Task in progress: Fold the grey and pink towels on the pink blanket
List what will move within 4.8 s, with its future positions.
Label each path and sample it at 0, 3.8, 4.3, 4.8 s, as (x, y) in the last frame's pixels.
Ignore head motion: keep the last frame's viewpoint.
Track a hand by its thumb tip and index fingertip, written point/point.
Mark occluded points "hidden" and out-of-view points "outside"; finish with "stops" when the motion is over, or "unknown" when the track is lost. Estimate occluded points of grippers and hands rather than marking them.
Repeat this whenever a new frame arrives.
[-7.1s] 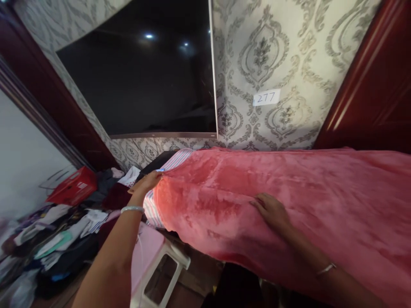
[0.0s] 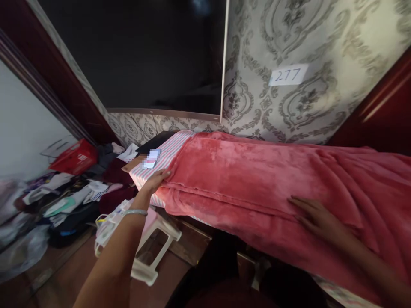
pink fleece towel: (283, 180) (272, 168) (304, 173) (283, 165)
left hand: (173, 171)/(172, 171) (246, 177)/(245, 168) unknown
right hand: (296, 212)/(287, 201) outside unknown

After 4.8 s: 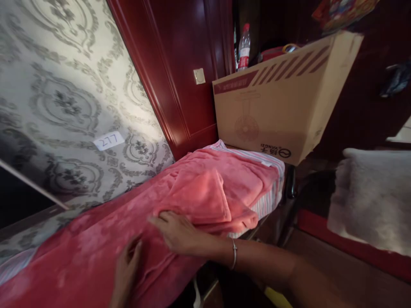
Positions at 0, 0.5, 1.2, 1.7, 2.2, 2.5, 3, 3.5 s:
pink fleece towel: (122, 235) (120, 255) (136, 244) (137, 236) (131, 242) (131, 254) (131, 261) (135, 261)
right hand: (164, 230)/(145, 222) (215, 217)/(206, 204) (262, 197)/(255, 192) (254, 224)/(252, 203) (209, 207)/(210, 207) (191, 232)/(193, 233) (201, 224)/(194, 221) (212, 268)/(194, 258)

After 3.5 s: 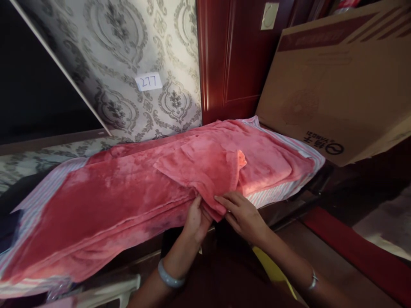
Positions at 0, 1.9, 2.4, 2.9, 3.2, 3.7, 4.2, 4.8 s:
pink fleece towel: (164, 184) (174, 161) (181, 160) (187, 159) (191, 158) (218, 155) (233, 157) (237, 165)
left hand: (205, 192)/(209, 192) (165, 193)/(162, 183) (165, 201)/(170, 187) (182, 187)/(184, 183) (240, 146)/(238, 143) (251, 93)/(252, 92) (263, 100)/(261, 99) (242, 116)/(242, 117)
right hand: (225, 210)/(213, 199) (340, 106)/(344, 106) unknown

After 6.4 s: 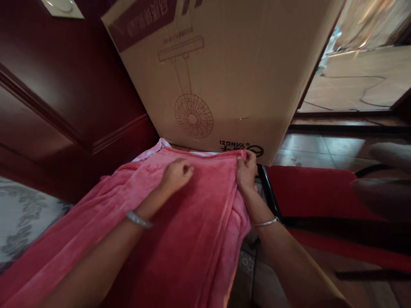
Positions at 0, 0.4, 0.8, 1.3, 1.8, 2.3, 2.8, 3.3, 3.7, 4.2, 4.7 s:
pink fleece towel: (157, 265) (103, 294) outside outside hidden hidden hidden hidden hidden hidden hidden
left hand: (189, 169)/(188, 173) (220, 211)/(222, 210) (225, 224)/(227, 221) outside outside unknown

